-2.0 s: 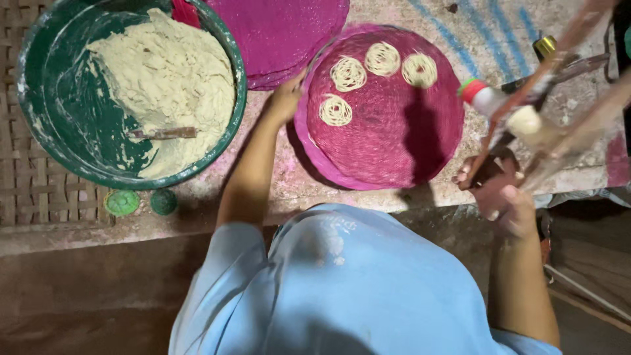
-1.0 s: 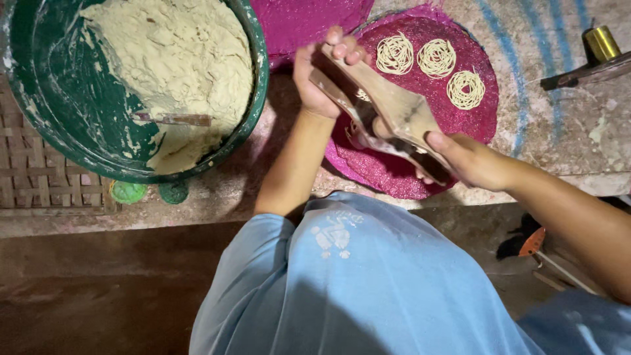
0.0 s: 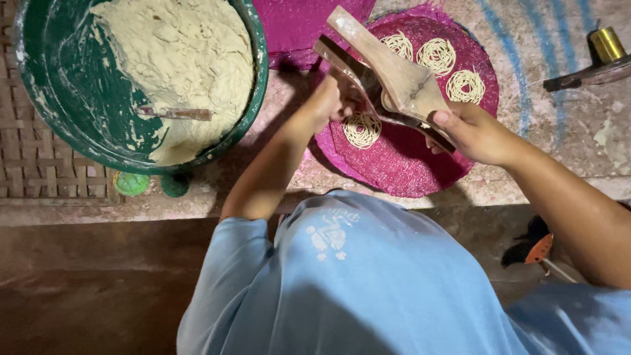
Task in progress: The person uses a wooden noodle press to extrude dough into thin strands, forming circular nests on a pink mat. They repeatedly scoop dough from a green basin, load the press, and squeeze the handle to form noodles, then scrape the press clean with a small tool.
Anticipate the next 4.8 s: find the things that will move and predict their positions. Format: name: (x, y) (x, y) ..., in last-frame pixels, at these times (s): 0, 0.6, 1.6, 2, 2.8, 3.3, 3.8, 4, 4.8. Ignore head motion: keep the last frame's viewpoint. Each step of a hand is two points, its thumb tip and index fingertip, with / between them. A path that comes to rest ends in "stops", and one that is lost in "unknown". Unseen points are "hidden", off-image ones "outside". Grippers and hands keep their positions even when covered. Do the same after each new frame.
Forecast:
wooden noodle press: (399, 91) (420, 101) (441, 76) (438, 58) (474, 110) (480, 95) (485, 85) (485, 81) (438, 135)
left hand: (335, 64)/(352, 75) (347, 34)/(374, 20) outside/(381, 12) (384, 18)/(404, 37) (418, 12)/(437, 37) (418, 3)/(434, 36) outside/(449, 18) (433, 20)/(467, 27) (361, 52)/(396, 71)
right hand: (438, 111)/(429, 133) (471, 123)/(443, 155) (474, 90)/(475, 130) (472, 81)/(470, 109) (510, 125)/(489, 163) (516, 113)/(510, 148) (524, 104)/(516, 136) (523, 104)/(511, 134) (473, 144)/(465, 179)

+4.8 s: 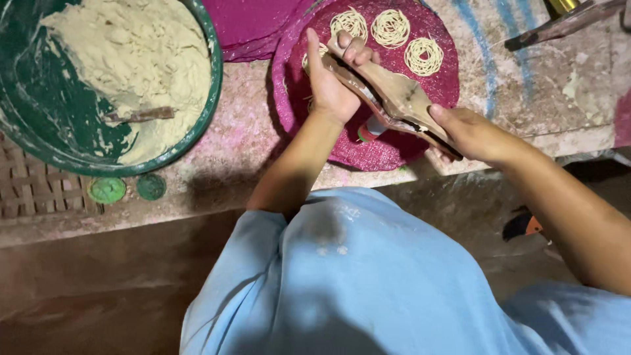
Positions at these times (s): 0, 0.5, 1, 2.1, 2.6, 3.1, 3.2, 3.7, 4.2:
wooden noodle press: (396, 102) (386, 94) (390, 84) (278, 146) (185, 268) (95, 126) (97, 98) (58, 107) (52, 115)
small wooden-handled scraper: (140, 115) (140, 115) (140, 115) (140, 115) (140, 115) (125, 85) (122, 79) (106, 49) (119, 59)
left hand: (306, 26)/(342, 41) (300, 42)/(326, 59) (309, 25)/(331, 42) (319, 160)/(337, 118) (186, 259)/(214, 245) (135, 174)/(153, 178) (112, 147)/(132, 151) (100, 122)/(86, 115) (92, 122)/(84, 117)
right hand: (433, 106)/(433, 144) (418, 100)/(424, 123) (425, 92)/(433, 109) (349, 191)/(385, 144) (236, 269)/(261, 245) (57, 20)/(27, 23) (30, 28)/outside (153, 102)/(155, 96) (152, 95)/(159, 88)

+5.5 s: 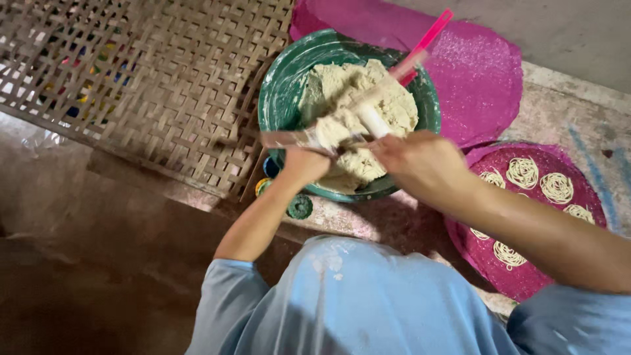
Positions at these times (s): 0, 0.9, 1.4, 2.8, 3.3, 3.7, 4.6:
wooden noodle press: (340, 120) (330, 83) (328, 89) (308, 97) (319, 91) (286, 69) (532, 258)
small wooden-handled scraper: (357, 145) (361, 133) (395, 116) (375, 108) (364, 116) (368, 144) (350, 146)
left hand: (331, 146)/(331, 129) (336, 97)/(307, 54) (338, 106)/(341, 82) (328, 120)/(312, 87) (342, 108)/(319, 66) (311, 102)/(306, 96) (495, 261)/(508, 244)
right hand: (393, 155)/(381, 144) (374, 150)/(371, 129) (408, 132)/(403, 115) (400, 129)/(392, 111) (375, 136)/(371, 115) (381, 159)/(373, 130) (563, 308)/(612, 258)

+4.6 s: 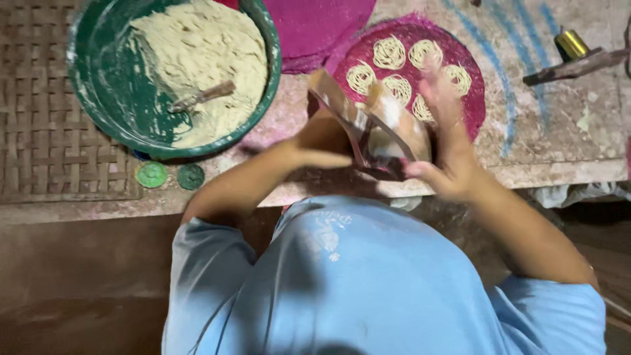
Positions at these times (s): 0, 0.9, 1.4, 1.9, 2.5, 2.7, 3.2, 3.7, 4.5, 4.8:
wooden noodle press: (380, 133) (532, 90) (422, 98) (403, 99) (418, 89) (416, 85) (442, 77) (473, 122) (466, 128) (476, 114)
left hand: (364, 151)/(374, 130) (334, 78)/(333, 56) (356, 57)/(393, 34) (342, 55)/(353, 57) (349, 47)/(365, 51) (337, 32)/(362, 34) (354, 135)/(364, 102) (399, 64)/(421, 80) (392, 73)/(407, 84) (398, 58)/(420, 69)
right hand: (403, 167)/(415, 99) (508, 169)/(500, 138) (465, 146)/(429, 176) (444, 143)/(436, 178) (453, 130)/(453, 164) (448, 124)/(443, 150) (461, 123)/(442, 137) (492, 160)/(474, 195) (476, 158)/(470, 189) (486, 146)/(482, 168)

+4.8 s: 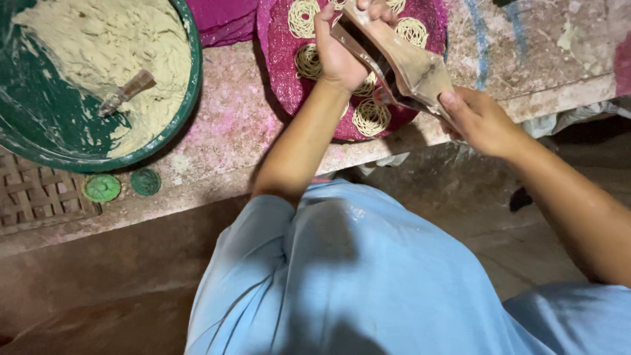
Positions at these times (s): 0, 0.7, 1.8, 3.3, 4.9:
wooden noodle press: (406, 71) (501, 55) (480, 88) stops
dark pink round mesh mat: (353, 51) (353, 51) (348, 51) outside outside
round woven bamboo tray: hidden hidden (358, 54) outside (328, 38)
left hand: (332, 5)/(358, 14) (330, 117)/(327, 75) (255, 32)/(251, 29) (351, 44)/(356, 33) (291, 94)/(248, 81)
right hand: (446, 94)/(447, 119) (514, 90)/(479, 101) (408, 118)/(407, 92) (544, 17)/outside outside

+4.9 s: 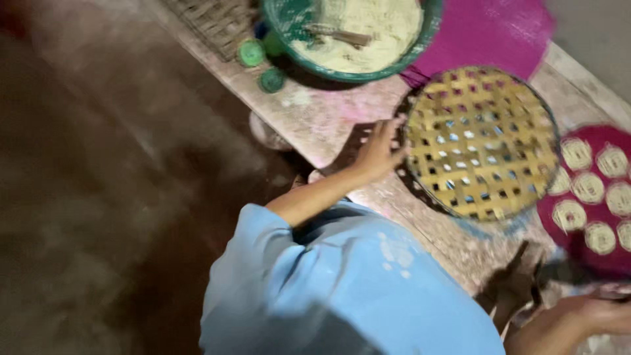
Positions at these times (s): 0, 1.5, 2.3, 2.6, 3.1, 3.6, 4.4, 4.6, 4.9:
wooden noodle press: (519, 291) (519, 291) (538, 311) (580, 311) outside (624, 320) (473, 175) (479, 159) (466, 135)
round woven bamboo tray: (481, 144) (475, 124) (492, 142) (482, 149) (479, 155) stops
light pink round mesh mat: (488, 32) (488, 32) (488, 32) (488, 32) (491, 27) (552, 50) (504, 133) stops
left hand: (416, 145)/(406, 109) (231, 70)/(235, 69) (424, 138)/(426, 121) (412, 123)/(414, 100) outside (516, 105)/(548, 96) (481, 65)/(513, 84) (470, 54)/(481, 81) (447, 42)/(452, 66)
right hand: outside (433, 190)/(441, 183) (498, 311)/(521, 325) (506, 303)/(543, 310) (521, 265)/(561, 273) (531, 288)/(574, 304) (488, 223)/(450, 224) (494, 195)/(461, 217) (483, 160)/(467, 193)

